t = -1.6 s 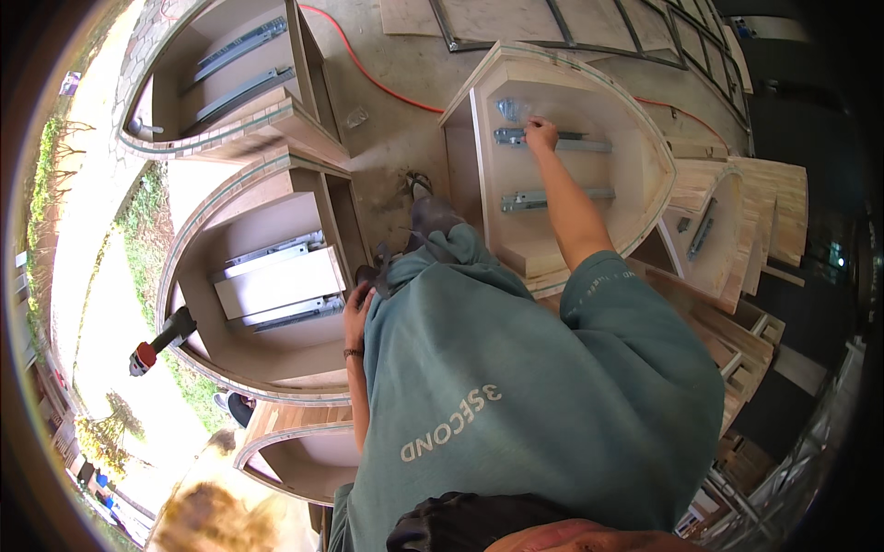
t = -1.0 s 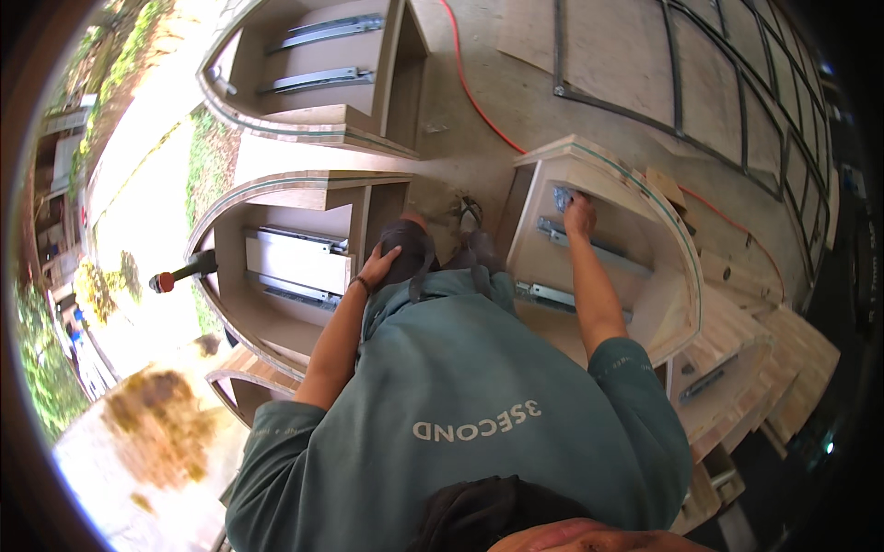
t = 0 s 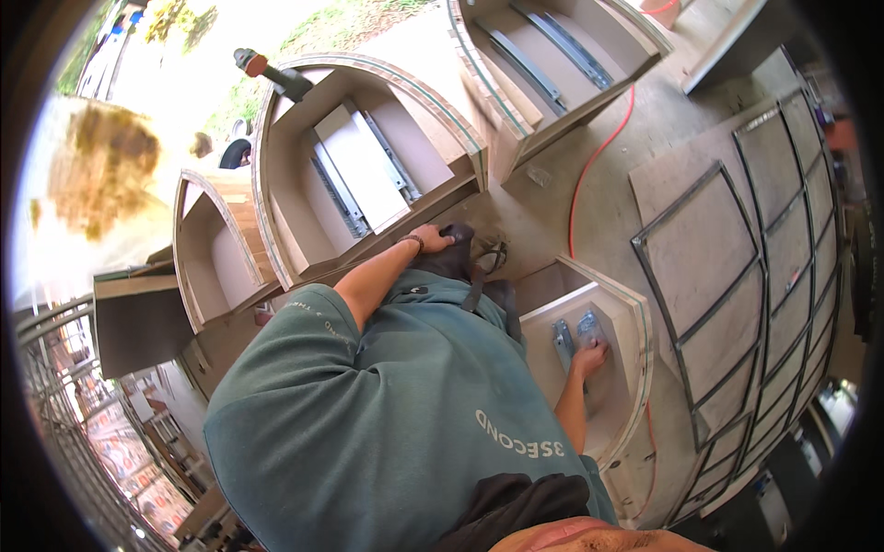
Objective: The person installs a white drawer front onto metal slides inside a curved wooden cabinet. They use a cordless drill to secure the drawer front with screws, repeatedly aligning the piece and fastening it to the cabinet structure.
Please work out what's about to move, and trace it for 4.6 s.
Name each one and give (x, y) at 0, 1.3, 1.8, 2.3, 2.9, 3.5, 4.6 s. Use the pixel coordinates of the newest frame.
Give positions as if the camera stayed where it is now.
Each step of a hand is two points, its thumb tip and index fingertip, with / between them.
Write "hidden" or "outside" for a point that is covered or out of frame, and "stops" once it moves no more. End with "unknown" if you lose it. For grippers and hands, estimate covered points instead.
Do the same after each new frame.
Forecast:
red and black cordless drill: (272, 75) (272, 75) (269, 69) (265, 109) (354, 221) (356, 228) (351, 230)
left hand: (454, 240)/(437, 234) (328, 229)/(338, 226) (352, 301)/(358, 297) (349, 248)/(355, 242) (372, 229)/(379, 223) stops
right hand: (594, 341)/(598, 339) (329, 198)/(323, 183) (274, 75)/(272, 55) (286, 114)/(276, 105) (380, 220)/(357, 213) (377, 224)/(359, 217) (368, 228)/(357, 217)

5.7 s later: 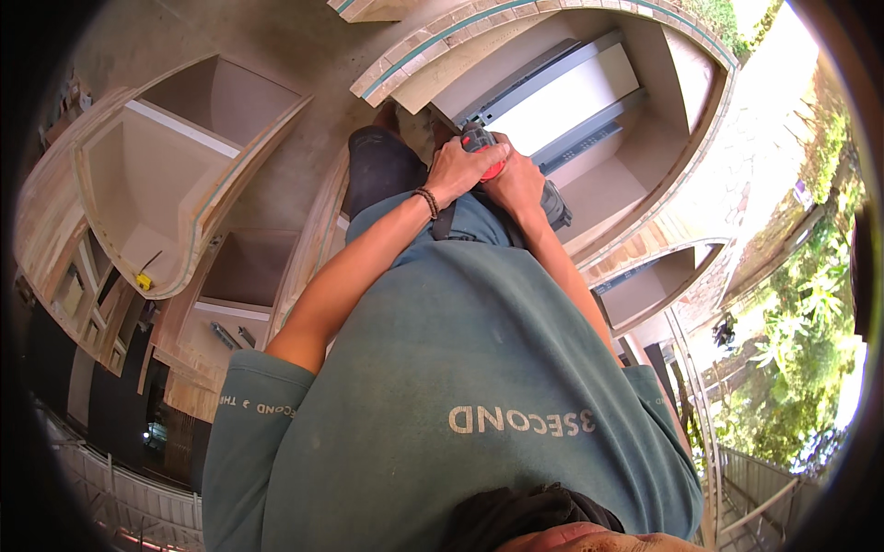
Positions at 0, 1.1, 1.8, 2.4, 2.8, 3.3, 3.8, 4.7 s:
red and black cordless drill: (488, 153) (491, 149) (465, 243) (481, 256) (500, 243) (511, 219) stops
left hand: (498, 150)/(481, 154) (484, 128)/(471, 141) (456, 150)/(459, 147) (496, 180)/(496, 192) (507, 178)/(497, 179) (501, 180)/(527, 134) (503, 174)/(530, 133) (507, 173)/(527, 119)
right hand: (479, 165)/(494, 140) (494, 160)/(496, 130) (456, 250)/(482, 221) (464, 258)/(501, 245) (481, 244)/(514, 237) (496, 222)/(521, 217) stops

